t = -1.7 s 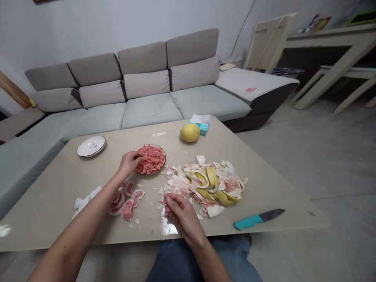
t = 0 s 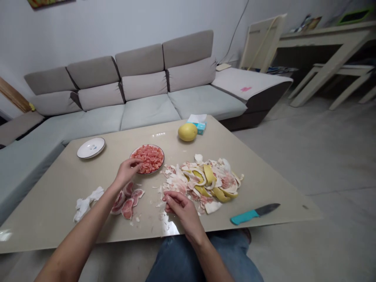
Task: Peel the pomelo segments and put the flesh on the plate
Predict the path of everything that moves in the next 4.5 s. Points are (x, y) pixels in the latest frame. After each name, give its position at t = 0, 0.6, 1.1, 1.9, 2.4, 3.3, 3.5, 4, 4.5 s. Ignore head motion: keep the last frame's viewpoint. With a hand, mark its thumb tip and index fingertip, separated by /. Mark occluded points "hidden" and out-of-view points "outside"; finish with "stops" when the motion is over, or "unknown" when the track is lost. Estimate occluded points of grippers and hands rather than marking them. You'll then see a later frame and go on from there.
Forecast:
small piece of pink pomelo flesh: (167, 204) (162, 202) (158, 210) (157, 214) (156, 216) (150, 209) (148, 208) (132, 159) hidden
left hand: (144, 163)/(144, 163) (157, 194)/(162, 194) (156, 205)/(156, 205) (159, 212)/(157, 206) (159, 214)/(158, 211) (150, 207)/(154, 203) (148, 204)/(153, 201) (135, 156)/(136, 154) (136, 166)/(136, 163)
right hand: (167, 196)/(164, 194) (162, 199)/(164, 194) (161, 203)/(160, 202) (162, 211)/(159, 215) (164, 211)/(161, 214) (173, 197)/(171, 199) (174, 196)/(173, 197) (173, 197)/(168, 197) (174, 197)/(168, 192)

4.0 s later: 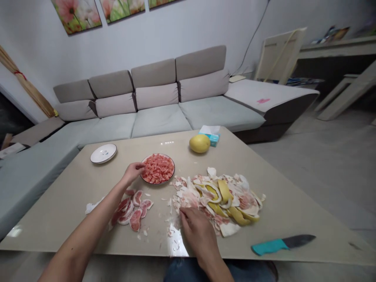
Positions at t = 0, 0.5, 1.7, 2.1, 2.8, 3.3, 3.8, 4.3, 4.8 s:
pink pomelo segment with white membrane: (136, 219) (136, 219) (135, 220) (139, 222) (152, 237) (151, 238) (154, 235) (151, 245) (153, 250)
left hand: (146, 164)/(147, 162) (146, 175)/(146, 172) (138, 226)/(133, 213) (144, 225)/(140, 216) (152, 249)/(149, 225) (152, 240)/(148, 219) (148, 240)/(147, 221) (148, 240)/(155, 225) (152, 243)/(155, 236)
right hand: (184, 212)/(178, 212) (185, 212)/(179, 206) (166, 229)/(160, 229) (158, 233)/(153, 225) (155, 245)/(153, 223) (156, 245)/(152, 231) (155, 244)/(162, 234) (153, 257)/(156, 226) (155, 254)/(154, 234)

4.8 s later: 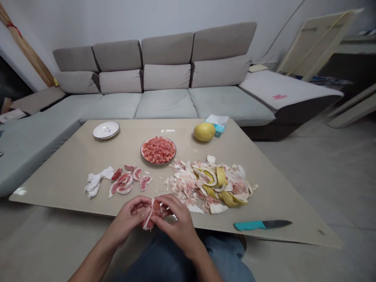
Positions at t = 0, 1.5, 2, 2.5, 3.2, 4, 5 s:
pink pomelo segment with white membrane: (152, 213) (155, 210) (155, 207) (156, 210) (158, 204) (155, 198) (153, 197)
left hand: (151, 208)/(154, 204) (155, 213)/(159, 205) (152, 211)/(158, 199) (156, 216)/(159, 203) (152, 211)/(154, 195) (156, 207)/(157, 193) (152, 209)/(151, 195)
right hand: (153, 217)/(154, 202) (159, 212)/(155, 197) (153, 213)/(155, 195) (157, 210)/(154, 200) (156, 206)/(158, 191) (153, 200)/(156, 195) (151, 203)/(156, 196)

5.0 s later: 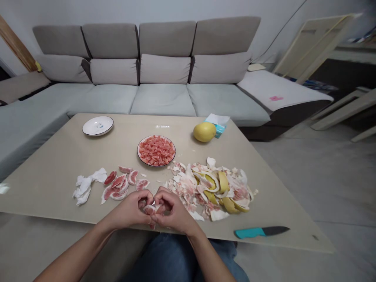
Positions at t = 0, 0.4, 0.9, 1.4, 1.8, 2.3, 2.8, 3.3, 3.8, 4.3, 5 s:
pink pomelo segment with white membrane: (153, 210) (155, 203) (154, 205) (155, 199) (156, 192) (163, 191) (155, 201) (156, 198) (155, 201) (153, 203) (153, 194)
pink pomelo wedge: hidden hidden hidden (144, 197) (142, 191) (136, 203) hidden hidden hidden hidden hidden
left hand: (152, 224)/(150, 207) (154, 213)/(153, 198) (152, 209)/(151, 198) (145, 195)/(142, 191) (141, 187)/(136, 186) (137, 196)/(132, 194) (150, 198)/(151, 193) (153, 199)/(150, 192) (152, 204)/(150, 195) (154, 202)/(153, 205) (154, 198)/(153, 196)
right hand: (150, 218)/(156, 209) (153, 208)/(154, 195) (153, 210)/(154, 201) (158, 197)/(159, 193) (162, 187)/(163, 191) (170, 182)/(169, 189) (160, 192)/(157, 195) (155, 202)/(158, 190) (157, 203)/(157, 192) (158, 203)/(157, 191) (157, 199)/(158, 193)

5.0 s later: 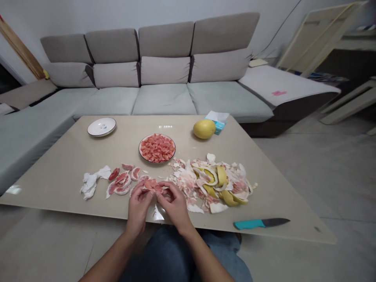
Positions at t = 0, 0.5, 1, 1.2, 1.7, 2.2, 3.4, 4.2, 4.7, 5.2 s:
pink pomelo segment with white membrane: (153, 186) (155, 190) (155, 189) (154, 190) (155, 195) (154, 198) (152, 197) (147, 192) (145, 187) (146, 184)
left hand: (154, 189)/(153, 188) (156, 190)/(153, 181) (158, 194)/(158, 183) (158, 193)/(160, 183) (157, 194)/(162, 186) (157, 197)/(162, 193) (151, 189)/(151, 184) (149, 184)/(147, 180) (142, 181)/(143, 178) (144, 177)/(144, 174)
right hand: (157, 191)/(157, 185) (157, 192)/(162, 185) (160, 191)/(157, 191) (160, 193)/(155, 192) (160, 194)/(157, 195) (161, 195)/(159, 197) (160, 192)/(162, 197) (162, 189)/(162, 195) (161, 192)/(161, 194) (159, 194)/(159, 196)

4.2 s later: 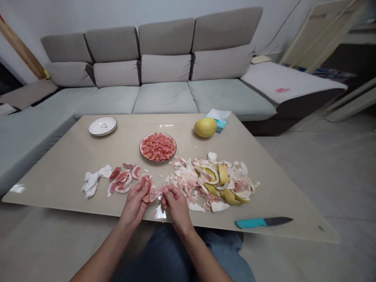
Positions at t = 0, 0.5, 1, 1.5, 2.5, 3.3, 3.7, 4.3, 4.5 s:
pink pomelo segment with white membrane: (148, 190) (146, 186) (147, 183) (148, 179) (152, 194) (150, 196) (138, 187) (136, 185) (139, 182)
left hand: (150, 183)/(148, 179) (144, 180)/(144, 177) (145, 176)/(145, 173) (146, 174)/(147, 171) (159, 188)/(159, 191) (154, 188)/(153, 192) (138, 175)/(136, 176) (136, 175)/(135, 171) (138, 173)/(137, 170)
right hand: (163, 188)/(163, 193) (162, 191)/(162, 193) (161, 193)/(160, 194) (174, 182)/(170, 188) (169, 188)/(168, 179) (167, 180)/(165, 179) (159, 149)/(156, 142) (159, 145)/(154, 141) (154, 164)/(151, 163)

